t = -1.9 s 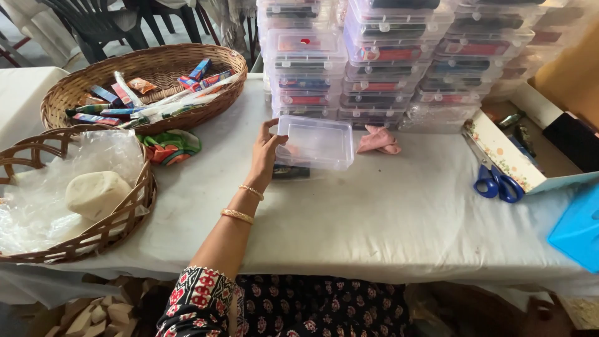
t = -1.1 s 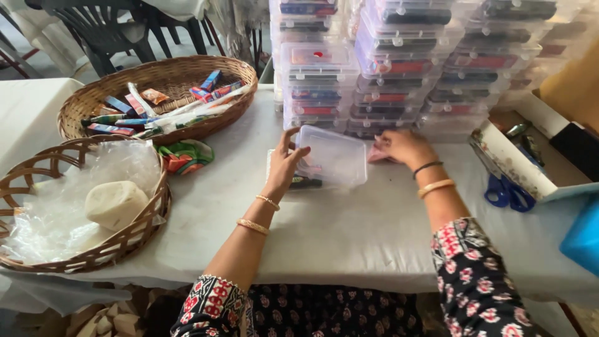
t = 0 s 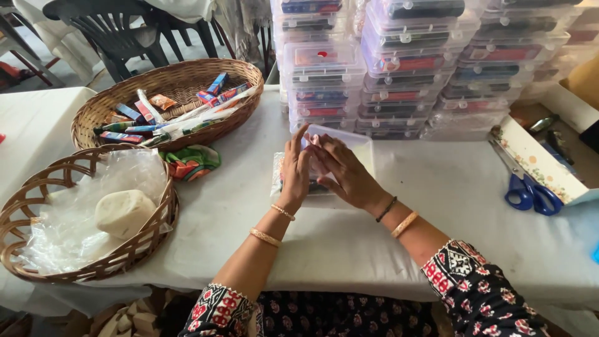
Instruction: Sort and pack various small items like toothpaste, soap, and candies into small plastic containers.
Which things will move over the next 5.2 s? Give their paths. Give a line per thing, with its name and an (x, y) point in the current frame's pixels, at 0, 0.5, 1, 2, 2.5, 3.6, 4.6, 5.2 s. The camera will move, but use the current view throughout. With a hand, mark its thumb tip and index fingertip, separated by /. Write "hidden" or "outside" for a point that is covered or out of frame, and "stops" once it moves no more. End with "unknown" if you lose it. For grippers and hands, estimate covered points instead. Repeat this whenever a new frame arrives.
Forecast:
clear hinged plastic box: (339, 158) (324, 141) (339, 162) (338, 142) (345, 148) (340, 171) (349, 175) (333, 156)
pink cloth: (317, 150) (301, 158) (372, 127) (370, 136) (369, 139) (384, 120) (364, 139) (318, 196)
left hand: (308, 149)/(305, 125) (288, 143)/(284, 118) (296, 147)/(302, 123) (306, 147)/(294, 118) (331, 179)/(320, 140) (304, 147)/(312, 158) (317, 153)/(323, 162) (295, 146)/(304, 152)
right hand: (316, 180)/(315, 143) (315, 182)/(306, 166) (374, 130)/(372, 123) (373, 133)/(372, 119) (386, 126)/(364, 122) (381, 131)/(387, 118) (367, 149)/(364, 138) (328, 200)/(316, 196)

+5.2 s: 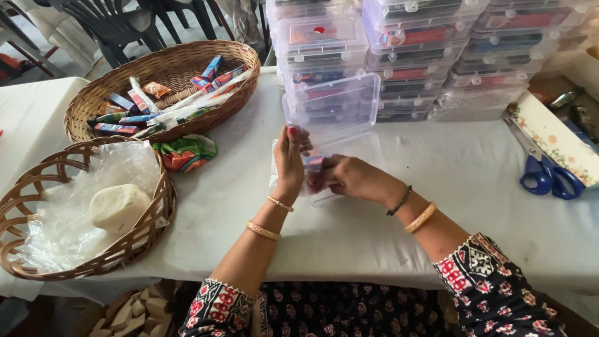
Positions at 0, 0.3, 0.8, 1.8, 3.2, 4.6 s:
clear hinged plastic box: (335, 137) (328, 136) (321, 133) (336, 139) (346, 169) (355, 165)
pink cloth: (320, 180) (350, 139) (344, 145) (330, 158) (362, 122) (328, 127)
left hand: (294, 128)/(305, 135) (288, 126)/(299, 134) (275, 123)/(288, 131) (283, 126)/(297, 138) (305, 133)/(313, 145) (315, 137)/(317, 142)
right hand: (331, 183)/(317, 180) (349, 151)/(341, 143) (339, 181)/(335, 182) (337, 143)/(304, 141) (402, 112)/(360, 116) (334, 152)/(317, 129)

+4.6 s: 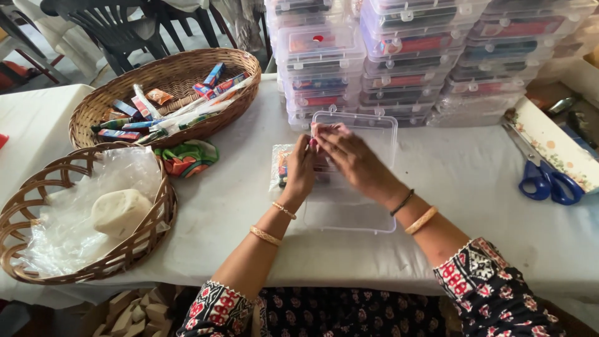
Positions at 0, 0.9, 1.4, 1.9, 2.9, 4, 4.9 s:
clear hinged plastic box: (354, 170) (329, 148) (322, 141) (305, 128) (344, 141) (382, 146) (348, 154)
pink cloth: (328, 132) (354, 132) (314, 197) (379, 130) (420, 169) (421, 153) (421, 153)
left hand: (315, 142)/(317, 147) (284, 131)/(290, 137) (279, 130)/(284, 138) (255, 127)/(265, 133) (302, 137)/(305, 132) (324, 156)/(323, 147) (291, 124)/(289, 135)
right hand: (333, 156)/(317, 134) (362, 146)/(349, 141) (326, 197)/(314, 196) (386, 122)/(378, 121) (400, 121)/(408, 139) (406, 113)/(398, 124) (376, 129)/(375, 125)

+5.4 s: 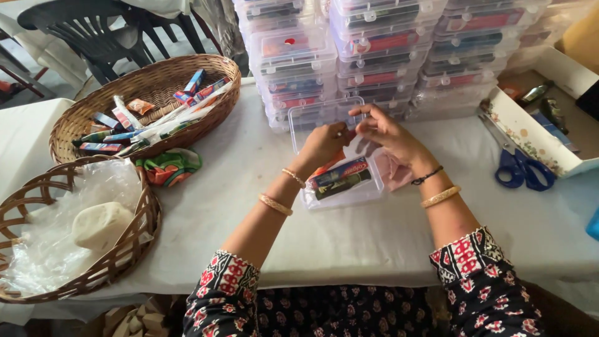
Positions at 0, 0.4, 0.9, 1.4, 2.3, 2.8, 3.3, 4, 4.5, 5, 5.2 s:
clear pouch of toothpaste and toiletries: (339, 169) (341, 173) (342, 174) (342, 177) (342, 178) (343, 180) (350, 180) (345, 182) (349, 181) (341, 181) (337, 180)
left hand: (353, 134)/(344, 137) (344, 143)/(337, 132) (331, 189)/(334, 165) (332, 192)/(334, 166) (330, 194)/(333, 166) (334, 195)/(337, 171) (343, 193)/(342, 180) (336, 197)/(333, 170) (359, 201)/(359, 173) (371, 204)/(362, 179) (376, 207)/(367, 177)
right hand: (365, 124)/(352, 113) (356, 151)/(350, 137) (359, 161)/(355, 149) (357, 171)/(352, 153) (368, 192)/(348, 159) (372, 193)/(359, 164) (366, 177)/(364, 172) (374, 189)/(360, 164) (373, 182)/(362, 159) (367, 144)/(372, 142) (366, 142)/(372, 141)

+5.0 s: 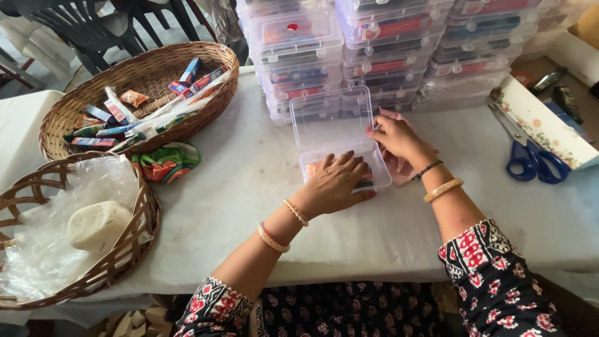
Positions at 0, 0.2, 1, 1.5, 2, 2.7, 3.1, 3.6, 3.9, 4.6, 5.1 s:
clear pouch of toothpaste and toiletries: (343, 173) (339, 173) (329, 169) (329, 169) (329, 165) (330, 163) (334, 162) (333, 156) (333, 157) (334, 153) (334, 152)
left hand: (374, 196)/(364, 171) (379, 199)/(369, 169) (298, 138)/(278, 133) (307, 163)/(291, 148) (302, 156)/(288, 139) (307, 151)/(305, 144) (311, 155)/(310, 149) (317, 143)/(316, 130) (316, 142)/(315, 137) stops
right hand: (368, 135)/(373, 132) (368, 133)/(374, 132) (365, 130)/(366, 131) (362, 127)/(364, 124) (343, 152)/(341, 147) (358, 142)/(365, 137) (355, 143)/(360, 138) (358, 127)/(358, 128) (370, 127)/(373, 129) (361, 132)/(366, 128) (365, 132)/(359, 132)

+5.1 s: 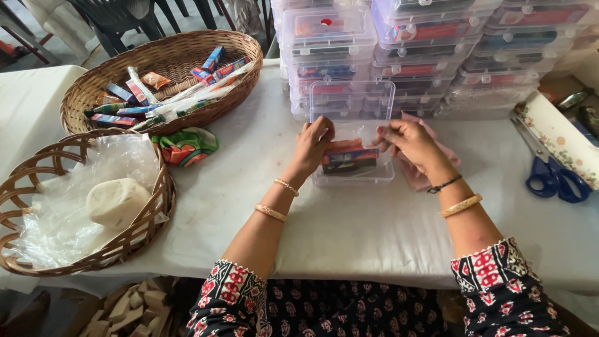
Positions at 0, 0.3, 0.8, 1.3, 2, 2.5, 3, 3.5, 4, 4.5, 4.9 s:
left hand: (330, 136)/(331, 132) (330, 132)/(330, 128) (334, 129)/(330, 128) (334, 131)/(331, 125) (335, 132)/(331, 124) (336, 134)/(331, 117) (339, 138)/(335, 126) (352, 159)/(343, 152) (348, 160)/(342, 144) (331, 149)/(338, 129) (331, 149)/(338, 128)
right hand: (382, 133)/(376, 133) (381, 139)/(369, 128) (368, 157)/(358, 139) (369, 148)/(358, 139) (378, 138)/(376, 130) (381, 127)/(384, 125) (384, 129)/(384, 129) (384, 128)/(384, 130) (383, 130)/(385, 133) (378, 134)/(373, 133) (378, 139)/(368, 136)

